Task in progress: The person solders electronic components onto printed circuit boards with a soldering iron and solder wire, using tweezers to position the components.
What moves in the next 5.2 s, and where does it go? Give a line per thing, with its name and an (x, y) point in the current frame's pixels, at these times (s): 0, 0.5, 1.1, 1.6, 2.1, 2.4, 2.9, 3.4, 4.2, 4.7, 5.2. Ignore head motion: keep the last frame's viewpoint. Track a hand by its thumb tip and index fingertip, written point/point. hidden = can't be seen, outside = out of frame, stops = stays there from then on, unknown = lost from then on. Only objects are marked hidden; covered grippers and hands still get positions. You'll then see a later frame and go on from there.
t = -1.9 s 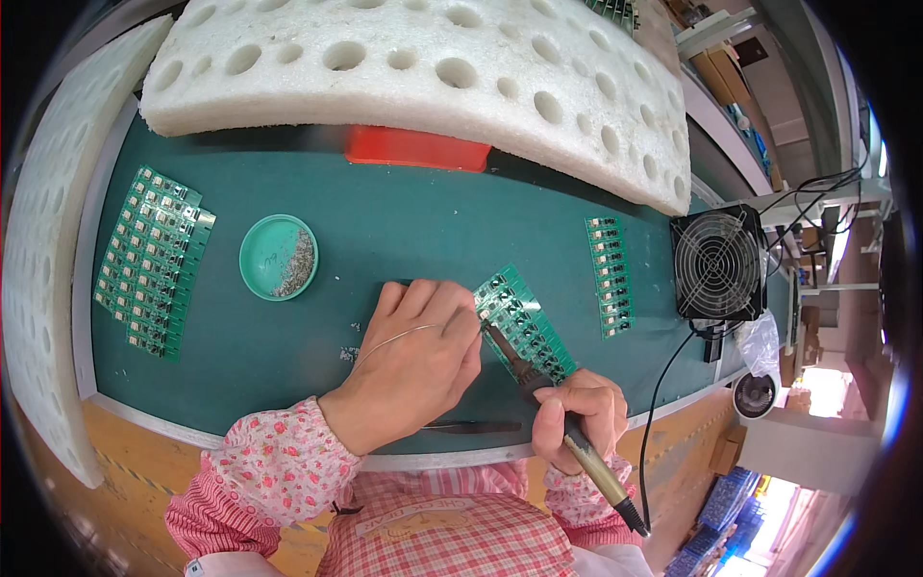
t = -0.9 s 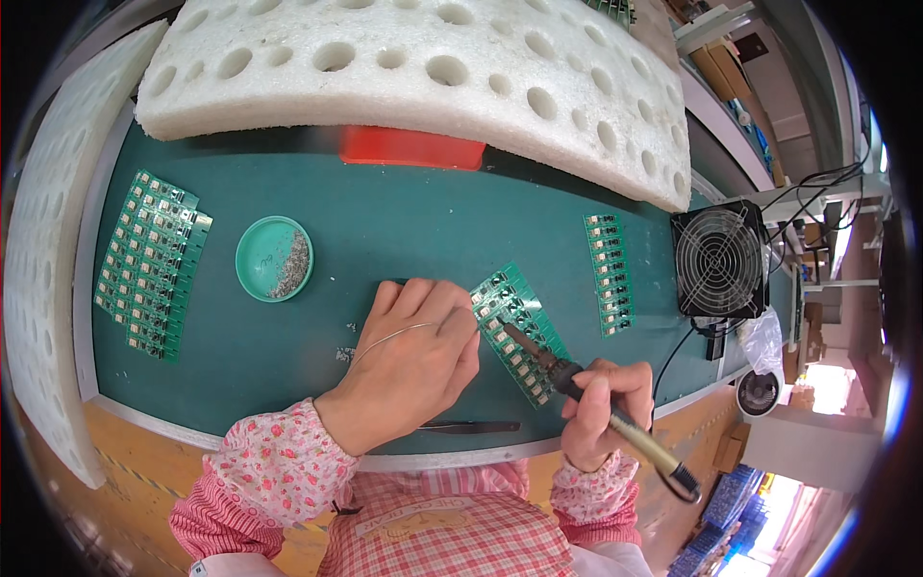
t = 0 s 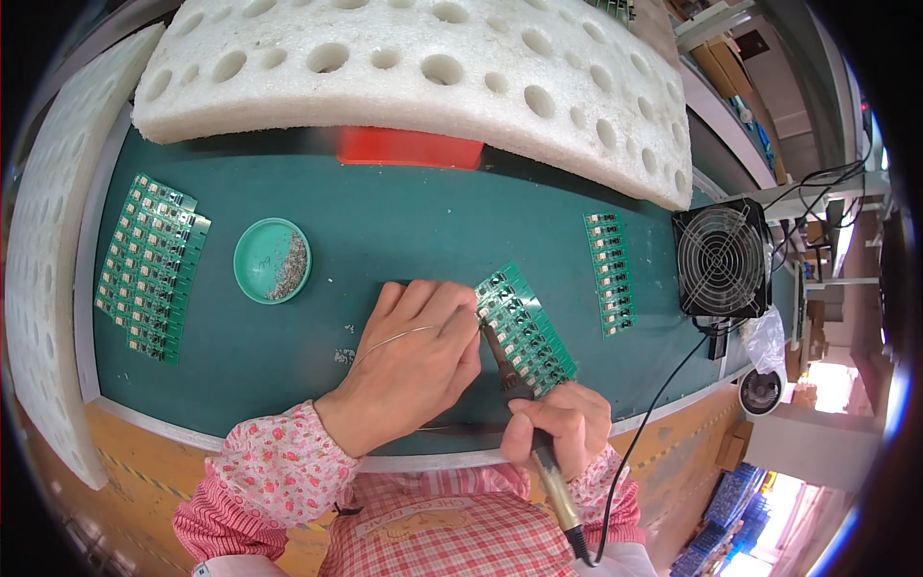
soldering iron: (531, 427) (592, 387) (599, 391) (568, 401) (527, 416) (575, 405) (588, 363) (586, 371) (575, 374) (594, 372) (597, 371)
solder wire: (418, 329) (417, 326) (409, 317) (411, 317) (412, 318) (410, 316) (407, 315) (409, 314) (416, 349) (421, 339) (388, 341)
green circuit board panel: (525, 329) (525, 329) (525, 329) (525, 329) (525, 329) (525, 329) (525, 329) (525, 329) (531, 326) (538, 314) (520, 326)
left hand: (461, 343)/(460, 334) (465, 341)/(465, 325) (455, 334)/(452, 331) (458, 331)/(458, 318) (455, 329)/(457, 320) (455, 329)/(454, 323) (456, 329)/(455, 319) (455, 328)/(456, 321) (478, 345)/(468, 362) (500, 334)/(496, 330) (469, 330)/(472, 325)
right hand: (509, 404)/(519, 405) (579, 357)/(582, 366) (588, 363)/(590, 371) (533, 373)/(547, 372) (502, 391)/(512, 391) (542, 387)/(557, 387) (569, 336)/(576, 347) (564, 343)/(570, 349) (526, 381)/(587, 332) (520, 392)/(612, 337) (559, 376)/(610, 326)

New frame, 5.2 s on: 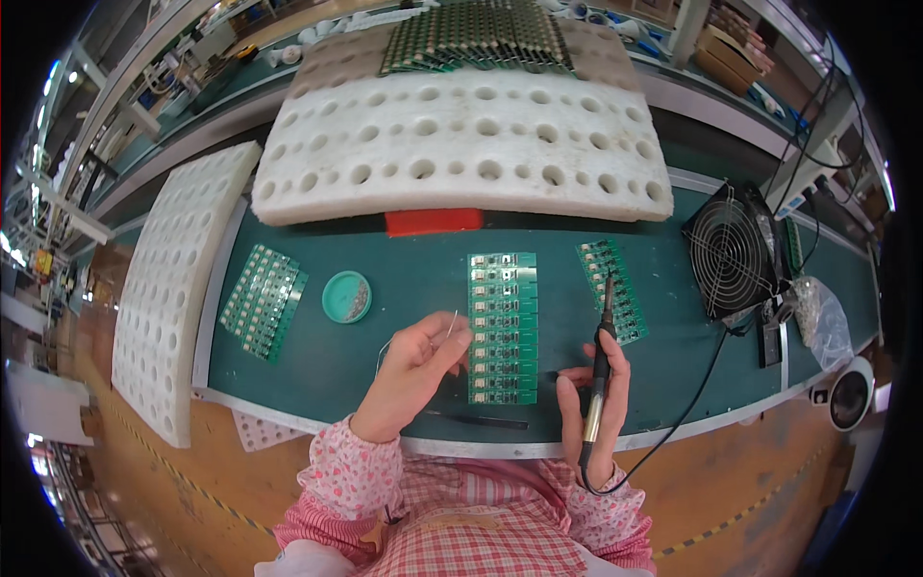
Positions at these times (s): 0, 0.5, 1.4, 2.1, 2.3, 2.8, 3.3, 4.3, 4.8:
soldering iron: (600, 375) (601, 376) (600, 368) (618, 375) (636, 346) (641, 324) (553, 393) (525, 389) (485, 357)
solder wire: (411, 340) (388, 342) hidden hidden hidden (243, 355) (449, 416) (366, 396) (387, 412)
black tweezers: (480, 420) (480, 420) (480, 420) (480, 420) (480, 420) (480, 420) (456, 412) (404, 393) (423, 423)
green circuit board panel: (502, 327) (478, 328) (379, 319) (273, 291) (267, 282) (272, 289) (270, 299) stops
green circuit board panel: (613, 288) (613, 288) (613, 288) (613, 288) (613, 288) (603, 301) (522, 346) (490, 366) (483, 372)
left hand: (466, 333)/(476, 334) (444, 333)/(456, 332) (356, 340)/(361, 332) (297, 327)/(266, 295) (278, 323)/(248, 290) (278, 331)/(258, 306) (499, 422)/(481, 422) (413, 409)/(417, 390) (418, 425)/(428, 404)
right hand: (565, 382)/(605, 333) (569, 374)/(605, 327) (568, 375)/(601, 331) (592, 375)/(623, 332) (603, 353)/(640, 309) (598, 348)/(644, 295) (522, 430)/(530, 403) (505, 422)/(499, 390) (471, 397)/(454, 375)

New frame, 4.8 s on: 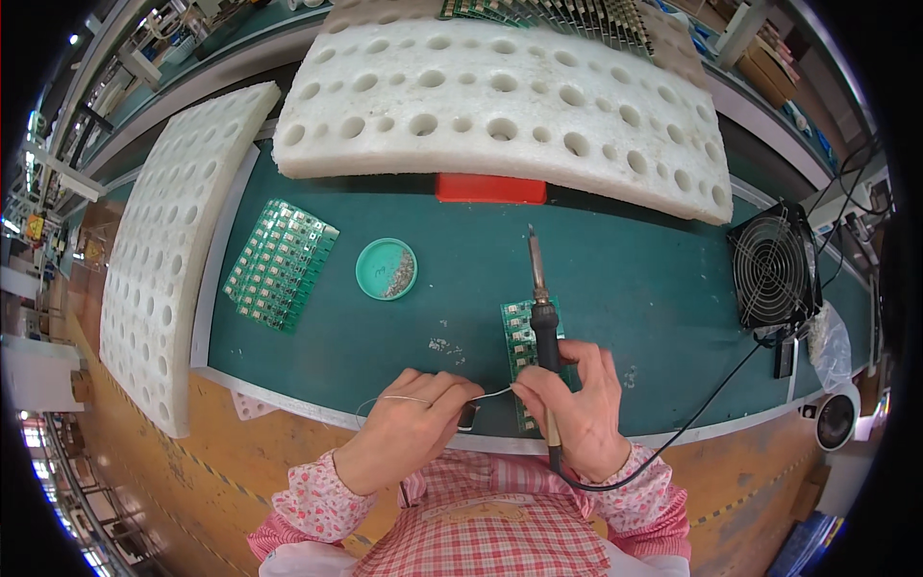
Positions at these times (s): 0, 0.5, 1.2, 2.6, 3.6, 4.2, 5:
soldering iron: (547, 349) (608, 377) (614, 373) (627, 363) (624, 368) (623, 365) (594, 382)
solder wire: (425, 402) (380, 336) (394, 337) (466, 318) (470, 326) stops
black tweezers: (467, 415) (392, 334) (401, 338) (474, 317) (479, 325) stops
left hand: (459, 416)/(475, 395) (412, 336)/(415, 320) (424, 336)/(430, 323) (491, 326)/(495, 318) (494, 327)/(500, 314) stops
right hand: (523, 390)/(516, 369) (577, 402)/(580, 387) (587, 406)/(589, 392) (599, 368)/(622, 352) (626, 374)/(631, 359) (622, 375)/(630, 356) (574, 366)/(585, 363)

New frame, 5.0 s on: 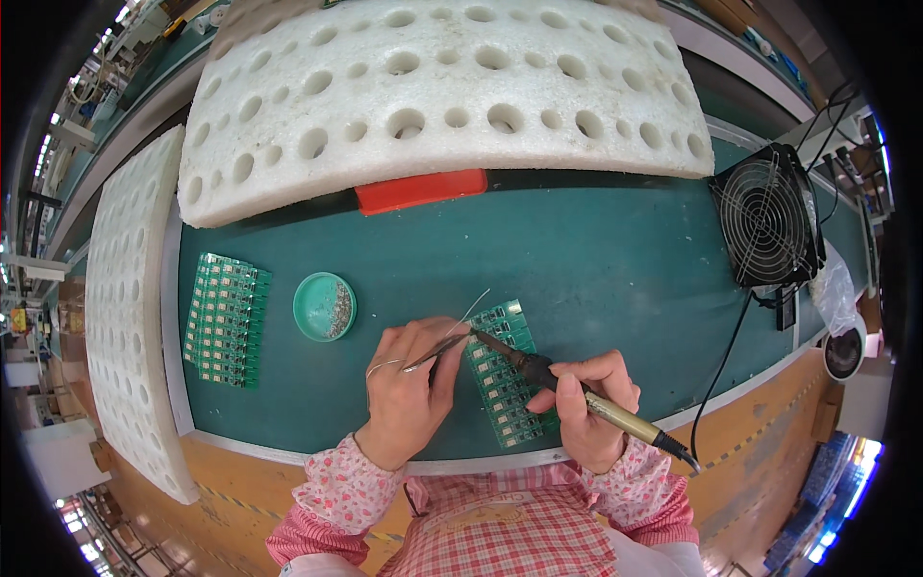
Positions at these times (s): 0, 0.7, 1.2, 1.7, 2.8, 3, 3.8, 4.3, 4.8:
soldering iron: (574, 391) (562, 408) (554, 381) (571, 408) (567, 406) (568, 406) (565, 405) (561, 402) (558, 403)
solder wire: (430, 348) (429, 349) (425, 347) (424, 348) (461, 319) stops
black tweezers: (434, 352) (435, 350) (433, 348) (431, 350) (430, 360) (429, 360) (432, 366) (426, 368) (425, 371)
right hand: (548, 377)/(561, 371) (530, 396)/(546, 386) (531, 397)/(541, 369) (543, 403)/(559, 390) (537, 389)/(550, 383) (540, 387)/(552, 381) (538, 385)/(550, 379) (537, 388)/(547, 378) (527, 393)/(541, 380)

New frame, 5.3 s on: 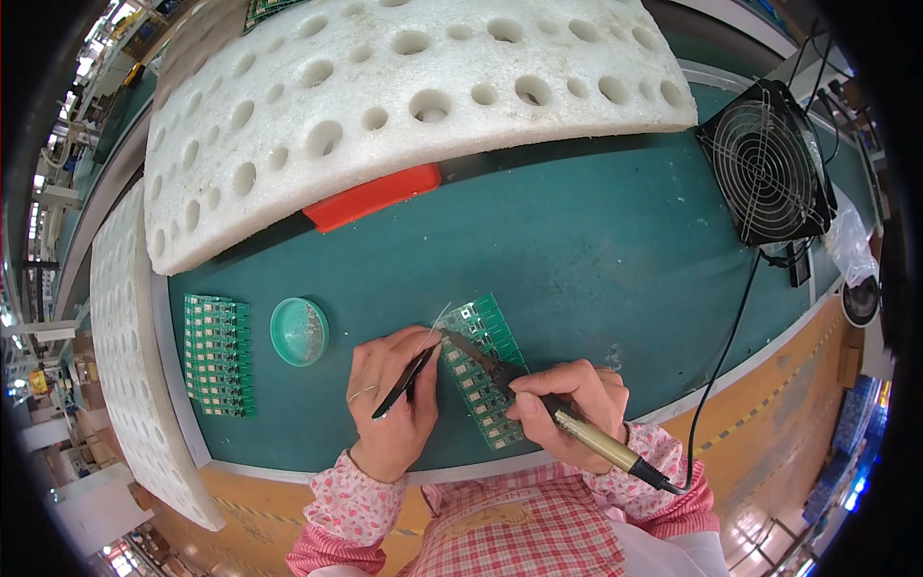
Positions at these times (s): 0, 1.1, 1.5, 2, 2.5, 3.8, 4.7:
soldering iron: (544, 405) (563, 409) (563, 409) (549, 405) (546, 405) (556, 409) (565, 400)
black tweezers: (405, 379) (409, 383) (406, 381) (407, 384) (404, 384) (422, 369) (398, 370)
right hand: (505, 398)/(520, 383) (531, 398)/(542, 387) (533, 395)/(543, 383) (515, 399)/(528, 386) (510, 396)/(523, 384) (519, 403)/(535, 387) (528, 388)/(541, 377)

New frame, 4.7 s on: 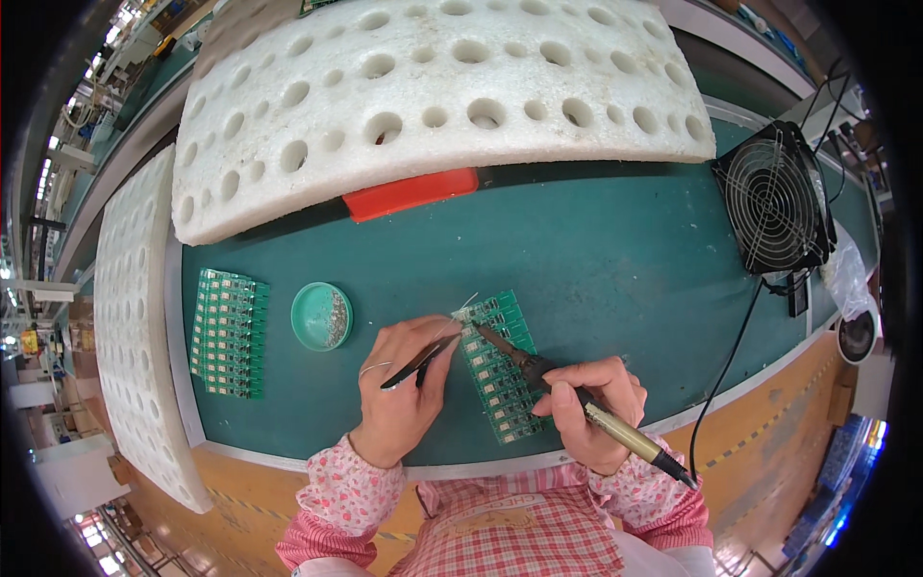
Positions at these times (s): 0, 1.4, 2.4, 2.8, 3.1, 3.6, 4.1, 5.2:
solder wire: (457, 313) (459, 319) (453, 316) (453, 317) (454, 316) (451, 315) (414, 325) (383, 335)
black tweezers: (418, 362) (419, 373) (419, 368) (419, 367) (421, 365) (416, 364) (385, 376) (364, 377)
left hand: (448, 346)/(450, 325) (445, 349)/(450, 325) (443, 347)/(449, 326) (444, 347)/(449, 326) (443, 345)/(449, 325) (443, 345)/(448, 325) (411, 353)/(412, 332) (385, 364)/(383, 352)
right hand: (546, 386)/(558, 377) (525, 389)/(543, 375) (531, 387)/(545, 374) (540, 387)/(553, 376) (532, 390)/(548, 376) (544, 388)/(556, 375) (554, 386)/(571, 376) (574, 387)/(582, 376)

